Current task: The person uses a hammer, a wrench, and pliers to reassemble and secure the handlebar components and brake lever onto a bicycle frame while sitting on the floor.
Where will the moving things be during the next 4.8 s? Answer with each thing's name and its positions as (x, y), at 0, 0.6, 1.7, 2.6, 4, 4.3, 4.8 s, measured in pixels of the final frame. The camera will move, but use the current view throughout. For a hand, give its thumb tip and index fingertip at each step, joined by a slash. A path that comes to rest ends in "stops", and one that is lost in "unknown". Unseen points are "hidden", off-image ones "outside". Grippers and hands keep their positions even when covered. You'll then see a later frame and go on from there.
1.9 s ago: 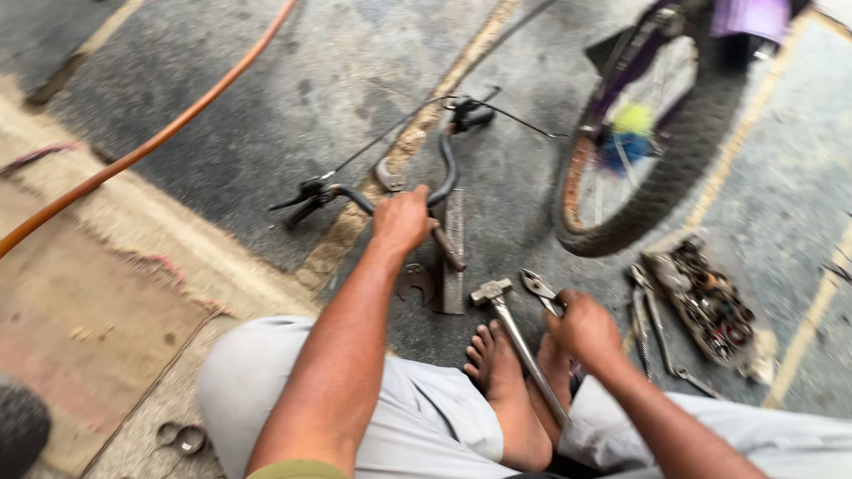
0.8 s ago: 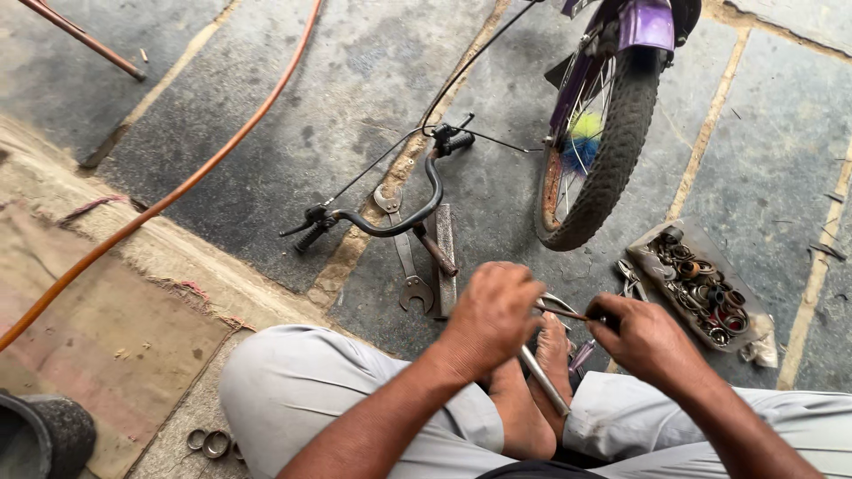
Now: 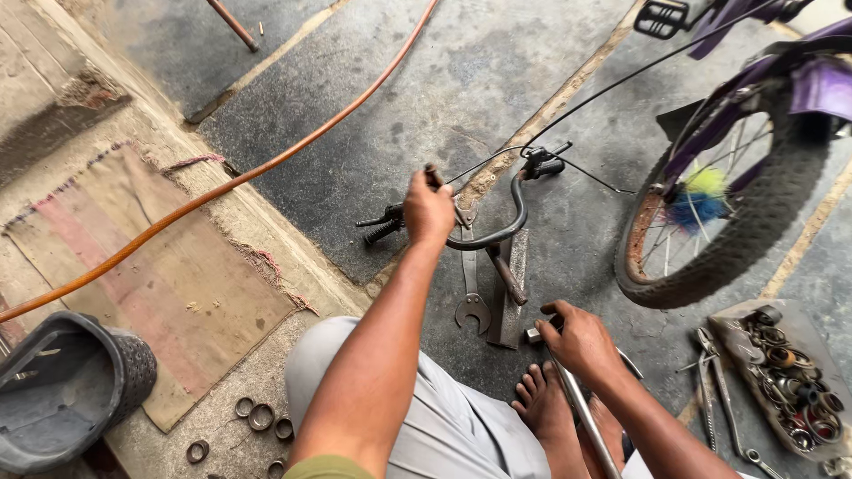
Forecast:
left hand: (449, 189)/(436, 178) (466, 201)/(459, 176) (467, 240)/(467, 236) (470, 245)/(469, 244) stops
right hand: (539, 325)/(548, 309) (511, 301)/(524, 293) (510, 314)/(519, 308) (504, 312)/(515, 306) (508, 313)/(518, 307) (517, 309)/(518, 309) (512, 316)/(518, 313)

